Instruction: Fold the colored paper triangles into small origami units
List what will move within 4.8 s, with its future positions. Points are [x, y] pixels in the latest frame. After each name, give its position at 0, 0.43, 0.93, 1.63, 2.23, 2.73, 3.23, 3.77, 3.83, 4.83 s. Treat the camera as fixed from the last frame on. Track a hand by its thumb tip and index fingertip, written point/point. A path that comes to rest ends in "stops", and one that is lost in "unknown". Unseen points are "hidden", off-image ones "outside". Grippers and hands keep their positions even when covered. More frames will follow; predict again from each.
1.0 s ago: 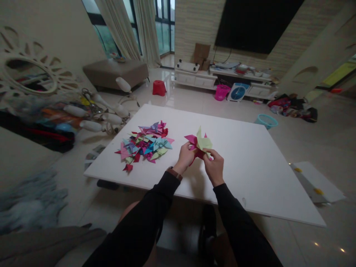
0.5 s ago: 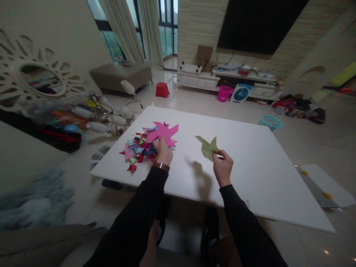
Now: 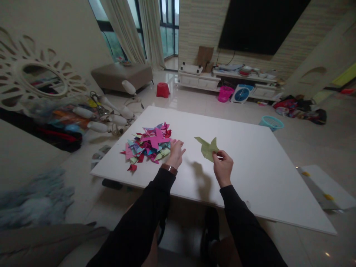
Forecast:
light green paper pinwheel: [209, 148] [209, 147] [207, 149] [206, 150] [196, 141] [187, 134] [180, 137] [131, 138] [133, 141] [197, 151]
left hand: [182, 142]/[177, 140] [193, 149]/[190, 143] [200, 153]/[200, 152] [198, 153]/[199, 150] unknown
right hand: [213, 152]/[212, 153] [216, 150]/[215, 153] [215, 151]/[216, 152] [214, 152]/[216, 151] [213, 152]/[216, 149] [211, 153]/[213, 150] [209, 153]/[210, 151] [205, 153]/[207, 151] [205, 153]/[206, 151] [215, 151]/[208, 152]

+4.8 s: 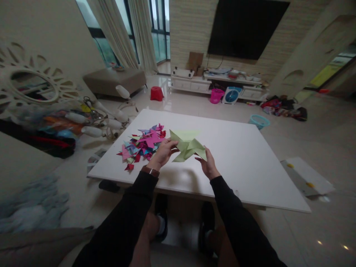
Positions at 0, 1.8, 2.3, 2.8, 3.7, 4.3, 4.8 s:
light green paper pinwheel: [187, 146] hidden [242, 131] [213, 132] [183, 135] stops
magenta paper pinwheel: [153, 139] [153, 139] [153, 139] [153, 139] [153, 139] [157, 132] [177, 142]
left hand: [178, 142]/[178, 141] [189, 149]/[188, 144] [189, 151]/[188, 146] [190, 154]/[190, 148] [184, 147]/[184, 144] [163, 137]/[162, 135] [165, 136]/[176, 139]

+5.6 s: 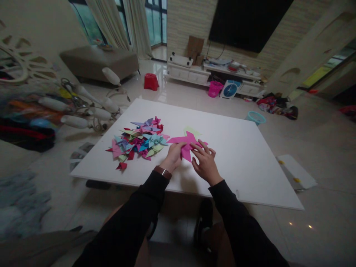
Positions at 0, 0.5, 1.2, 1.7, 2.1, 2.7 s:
magenta paper pinwheel: [187, 143] [197, 145] [193, 148] [191, 149] [194, 151] [196, 152]
left hand: [187, 142]/[186, 141] [179, 143]/[180, 139] [191, 146]/[189, 147] [190, 150]/[188, 147] [192, 151]/[191, 148] [194, 154]/[191, 150]
right hand: [195, 158]/[189, 152] [203, 148]/[202, 145] [200, 149]/[197, 150] [196, 154]/[196, 150] [194, 154]/[198, 151] [194, 154]/[196, 153]

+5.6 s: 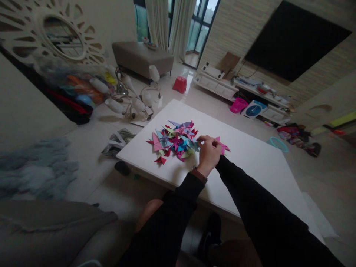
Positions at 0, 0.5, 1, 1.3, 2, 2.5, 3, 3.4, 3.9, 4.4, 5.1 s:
pale blue folded origami unit: hidden [229, 174] [237, 175] [243, 175] [239, 172] [237, 171] [224, 174] [227, 175] [228, 175] [226, 174] [222, 173]
light green folded origami unit: [189, 154] [189, 154] [189, 154] [189, 154] [189, 154] [189, 154] [189, 154] [192, 151] [217, 165] [225, 173] [229, 179]
left hand: [218, 146]/[221, 146] [225, 165]/[227, 162] [234, 173]/[237, 170] [238, 173]/[238, 171] [236, 171]/[237, 172] [234, 170]/[235, 169] [216, 164]/[216, 161] [203, 160]/[194, 155] [218, 162]/[220, 162] [227, 171]/[233, 168] [214, 180]/[217, 177]

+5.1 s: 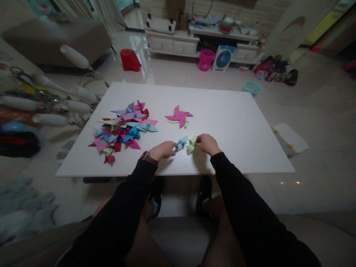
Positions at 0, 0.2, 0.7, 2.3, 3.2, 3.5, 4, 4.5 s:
bright blue folded origami unit: [132, 133] [132, 133] [132, 133] [154, 120] [183, 141] [183, 142] [196, 126] [184, 143]
left hand: [173, 154]/[178, 150] [176, 158]/[180, 151] [179, 158]/[182, 150] [156, 124]/[156, 121] [181, 138]/[181, 137] [181, 138]/[182, 137] [174, 131]/[175, 128] [172, 132]/[173, 129]
right hand: [198, 143]/[197, 144] [195, 144]/[194, 144] [197, 142]/[193, 141] [196, 135]/[194, 135] [188, 134]/[186, 135] [187, 136]/[185, 136] [201, 125]/[200, 122] [189, 139]/[186, 138]

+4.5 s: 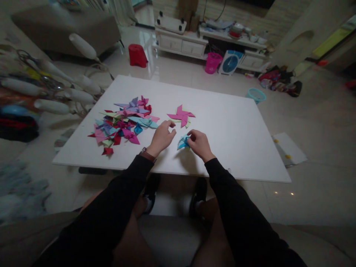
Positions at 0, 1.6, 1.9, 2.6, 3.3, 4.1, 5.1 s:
bright blue folded origami unit: [185, 142] [183, 151] stops
pale blue folded origami unit: [150, 124] [152, 125] [156, 124] [180, 138] [179, 140] [172, 143] [174, 144]
left hand: [174, 130]/[176, 127] [159, 132]/[155, 124] [159, 127]/[158, 122] [176, 132]/[176, 131] [179, 136]/[180, 135] [170, 138]/[173, 135] [169, 138]/[173, 136]
right hand: [191, 139]/[187, 137] [188, 142]/[188, 145] [190, 140]/[190, 143] [189, 135]/[187, 132] [186, 137]/[185, 136] [189, 138]/[186, 138] [190, 138]/[188, 139]

